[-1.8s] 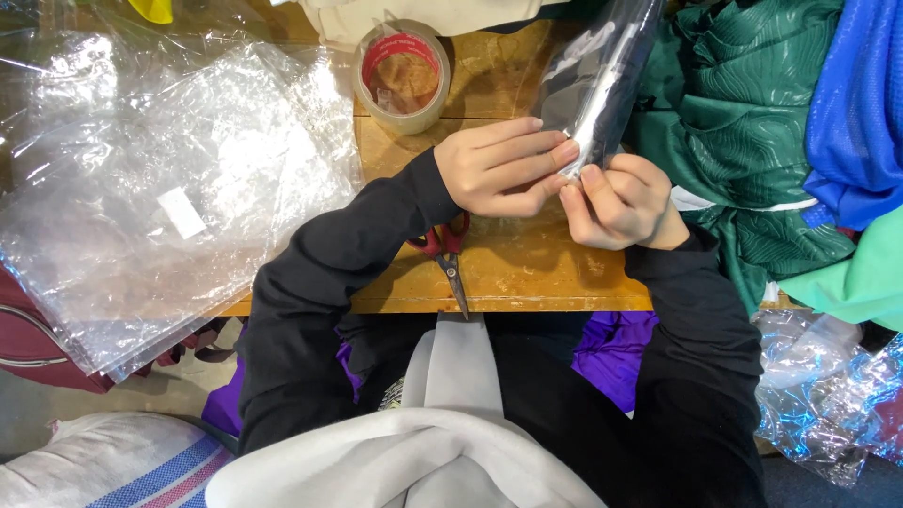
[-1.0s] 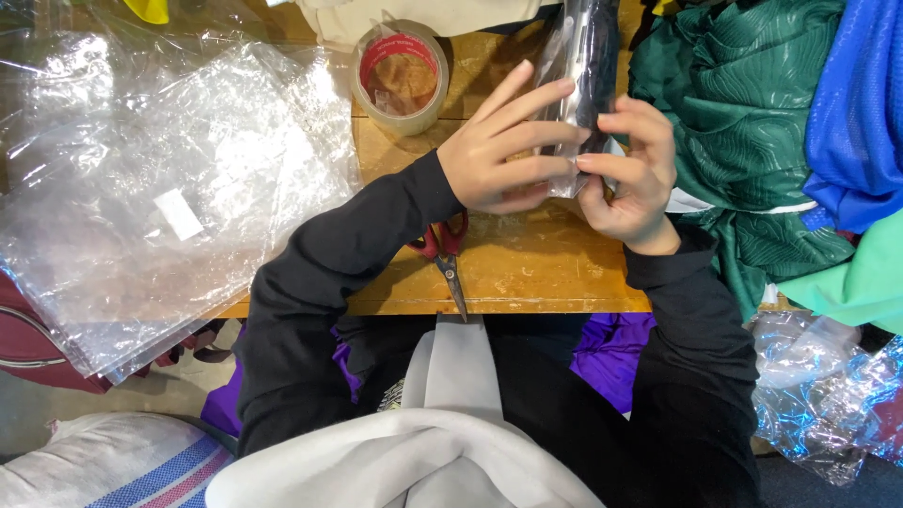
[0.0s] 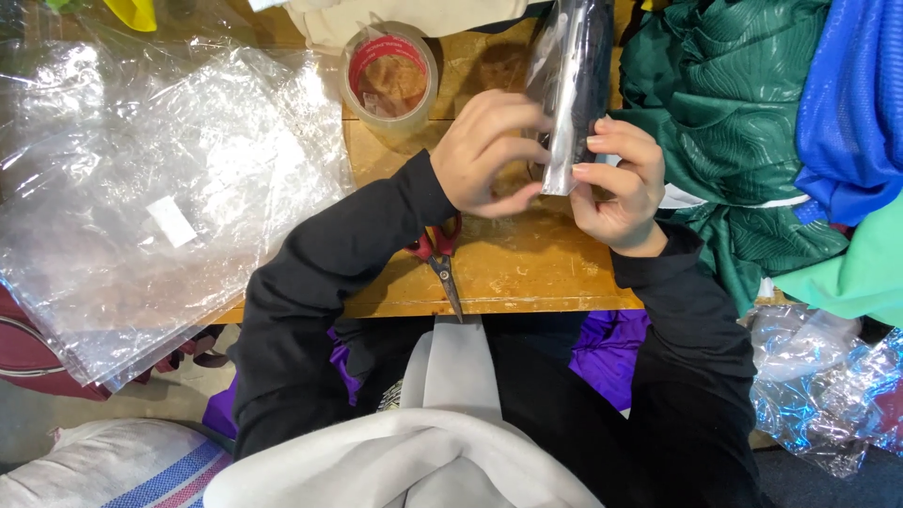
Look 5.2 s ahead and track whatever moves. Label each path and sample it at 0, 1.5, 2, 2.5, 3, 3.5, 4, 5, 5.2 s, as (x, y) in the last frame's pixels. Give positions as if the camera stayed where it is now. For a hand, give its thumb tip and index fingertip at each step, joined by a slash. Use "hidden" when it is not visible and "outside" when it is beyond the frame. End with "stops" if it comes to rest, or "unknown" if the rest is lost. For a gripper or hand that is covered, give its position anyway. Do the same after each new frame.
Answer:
black garment in clear plastic bag: (571, 87) (573, 91) (564, 89) (568, 92) (573, 89) (571, 77) (580, 77) (579, 68) (576, 70)
roll of clear packing tape with red core: (389, 76) (389, 76) (389, 76) (389, 76) (389, 76) (389, 76) (389, 76) (396, 74) (408, 70)
left hand: (546, 180)/(546, 152) (549, 156)/(544, 161) (548, 165)/(549, 171) (556, 172)/(552, 180) (564, 185)/(558, 188) (555, 181)/(549, 184) (583, 173)/(613, 133) (580, 213)/(613, 126) (578, 217)/(611, 129)
right hand: (573, 171)/(581, 170) (579, 172)/(568, 168) (572, 177)/(566, 182) (578, 177)/(571, 172) (586, 179)/(563, 185) (576, 178)/(562, 182) (588, 199)/(577, 189) (402, 79)/(396, 87) (399, 75)/(387, 75)

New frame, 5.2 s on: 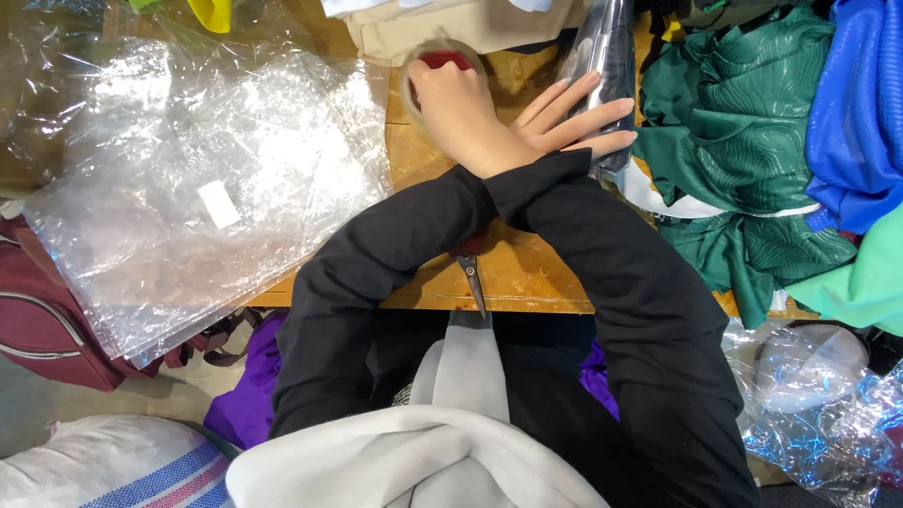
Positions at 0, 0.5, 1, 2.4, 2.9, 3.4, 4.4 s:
black garment in clear plastic bag: (600, 82) (599, 82) (593, 83) (597, 97) stops
roll of clear packing tape with red core: (443, 82) (454, 87) (454, 88) (441, 100) stops
left hand: (596, 217)/(630, 136) (600, 181)/(631, 136) (599, 181)/(633, 135) (580, 189)/(624, 150) (581, 188)/(625, 151) (576, 199)/(630, 148) (584, 179)/(600, 164)
right hand: (433, 87)/(422, 87) (446, 83)/(442, 75) (440, 100)/(471, 69) (603, 208)/(590, 215) (593, 200)/(592, 212) (648, 234)/(671, 207) (670, 232)/(662, 186)

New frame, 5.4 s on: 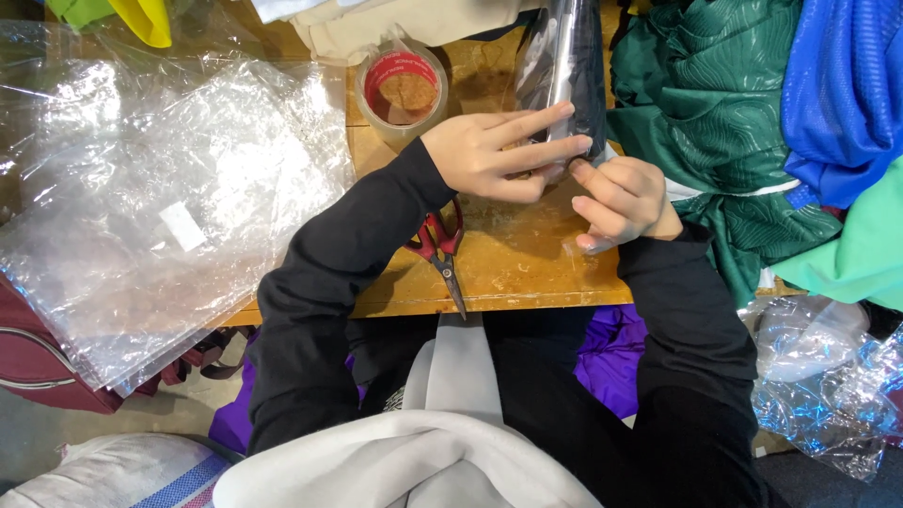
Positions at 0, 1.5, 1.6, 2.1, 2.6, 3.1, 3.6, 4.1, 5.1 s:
small strip of clear tape: (581, 247) (587, 255) (589, 255) (584, 259) (589, 254) (587, 251) (584, 238) (574, 199) hidden
left hand: (565, 163)/(541, 173) (550, 148)/(536, 151) (553, 148)/(540, 153) (575, 174)/(555, 176) (568, 169)/(547, 176) (557, 169)/(535, 178) (558, 200)/(550, 171) (568, 168)/(592, 130) (608, 127)/(618, 113)
right hand: (578, 245)/(574, 201) (597, 246)/(590, 208) (601, 249)/(590, 208) (588, 265)/(582, 212) (584, 253)/(583, 208) (582, 248)/(589, 214) (587, 237)/(589, 199) (578, 206)/(585, 197) (753, 178)/(734, 134)

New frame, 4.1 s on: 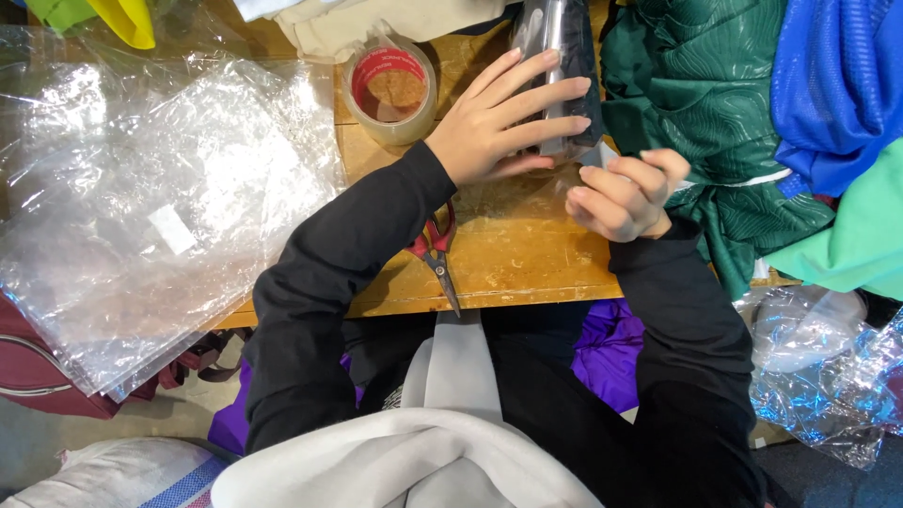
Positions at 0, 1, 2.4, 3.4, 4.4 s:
small strip of clear tape: (567, 192) hidden hidden (557, 227) (564, 237)
left hand: (560, 161)/(584, 122) (600, 119)/(609, 104) (578, 178)/(619, 158) (575, 149)/(586, 174) (546, 167)/(618, 161)
right hand: (572, 199)/(578, 190) (746, 166)/(726, 123) (649, 241)/(614, 188) (566, 225)/(566, 192) (573, 233)/(556, 187)

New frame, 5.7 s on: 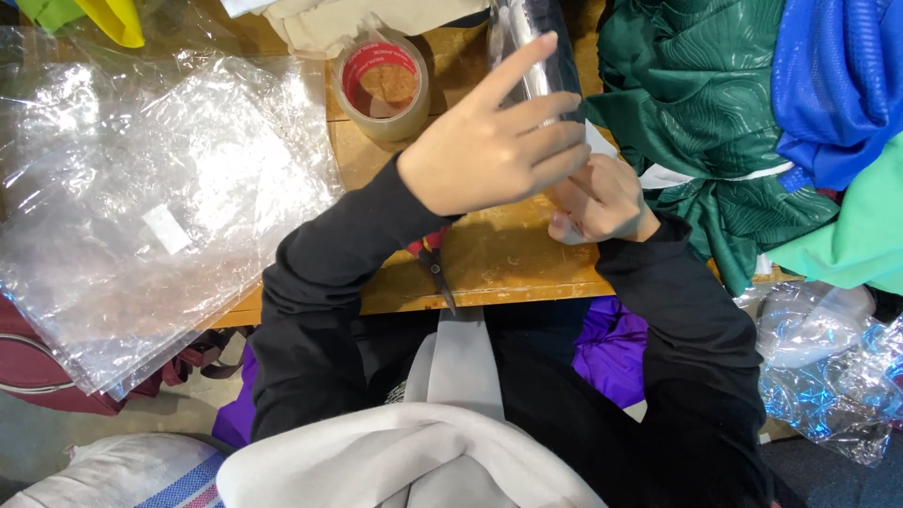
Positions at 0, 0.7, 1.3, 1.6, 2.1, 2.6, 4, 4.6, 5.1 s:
left hand: (582, 127)/(572, 140) (577, 172)/(582, 150) (576, 149)/(575, 148) (560, 202)/(582, 151) (586, 157)/(574, 157) (584, 153)/(571, 158) (564, 150)/(570, 154) (577, 145)/(610, 143) (583, 138)/(571, 152)
right hand: (555, 216)/(551, 181) (558, 207)/(564, 183) (562, 210)/(554, 177) stops

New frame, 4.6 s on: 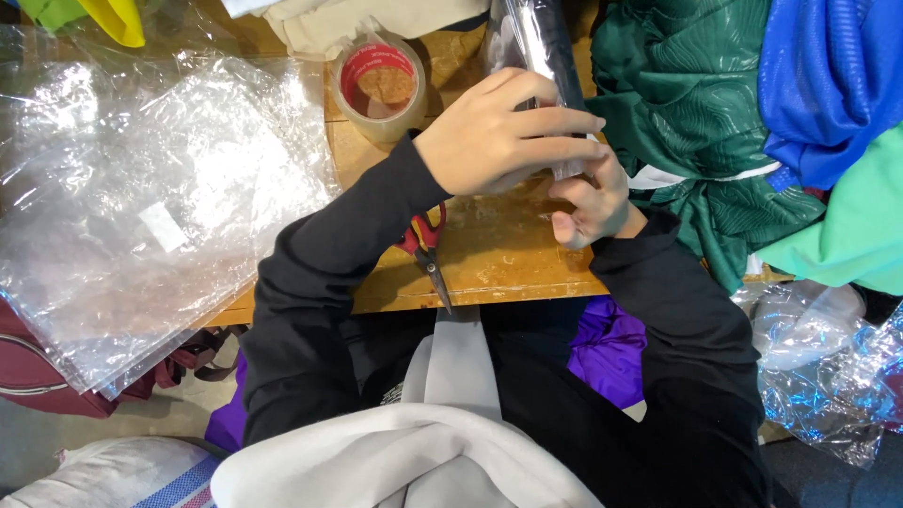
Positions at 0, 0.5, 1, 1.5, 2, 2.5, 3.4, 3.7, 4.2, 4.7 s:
black garment in clear plastic bag: (538, 82) (527, 80) (530, 78) (530, 76) (524, 77) stops
left hand: (570, 145)/(602, 143) (575, 138)/(564, 152) (550, 145)/(575, 163) (575, 138)/(564, 158) (544, 173)/(516, 144) (557, 156)/(566, 137) (558, 163)/(560, 152) (549, 166)/(556, 149) (516, 166)/(570, 148) (552, 186)/(507, 160)
right hand: (559, 212)/(561, 189) (560, 206)/(531, 173) (556, 217)/(535, 179) (605, 235)/(577, 178) (624, 211)/(584, 162) (602, 214)/(566, 171) (610, 217)/(582, 165) (607, 231)/(557, 181) (565, 226)/(542, 169) (633, 172)/(574, 119)

